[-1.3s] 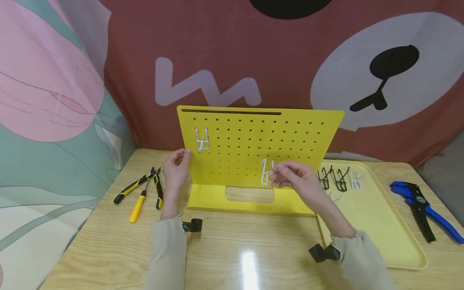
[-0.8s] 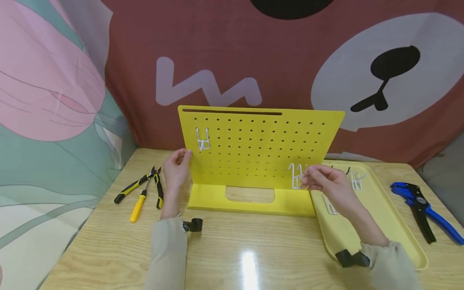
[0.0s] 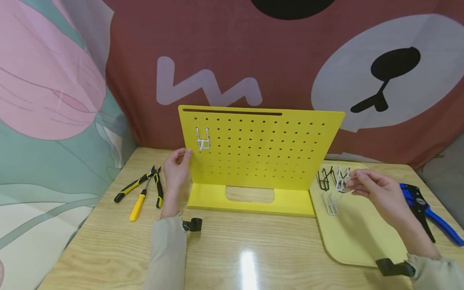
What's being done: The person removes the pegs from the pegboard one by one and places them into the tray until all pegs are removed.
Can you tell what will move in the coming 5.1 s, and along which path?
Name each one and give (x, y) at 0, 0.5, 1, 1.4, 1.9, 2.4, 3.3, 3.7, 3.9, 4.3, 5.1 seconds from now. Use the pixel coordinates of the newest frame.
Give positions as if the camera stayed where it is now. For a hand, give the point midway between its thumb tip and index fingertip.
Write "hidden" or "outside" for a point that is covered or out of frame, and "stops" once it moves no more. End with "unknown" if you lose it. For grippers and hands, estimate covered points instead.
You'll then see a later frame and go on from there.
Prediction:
white wire peg hook: (342, 180) (357, 194) (350, 205) stops
right hand: (355, 176) (367, 187) (358, 197) (355, 197) (358, 180) (321, 175) (244, 169) (218, 158) (209, 152) (200, 152) (199, 148)

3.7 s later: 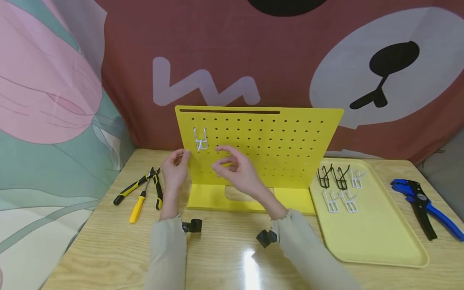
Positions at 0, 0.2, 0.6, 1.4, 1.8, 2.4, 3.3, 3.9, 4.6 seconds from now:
white wire peg hook: (201, 140) (201, 140) (201, 140) (200, 139) (199, 140) (212, 148) (253, 167) (292, 172) (359, 171)
right hand: (216, 158) (207, 153) (198, 152) (196, 149) (197, 153) (211, 153) (258, 171) (300, 172) (370, 167)

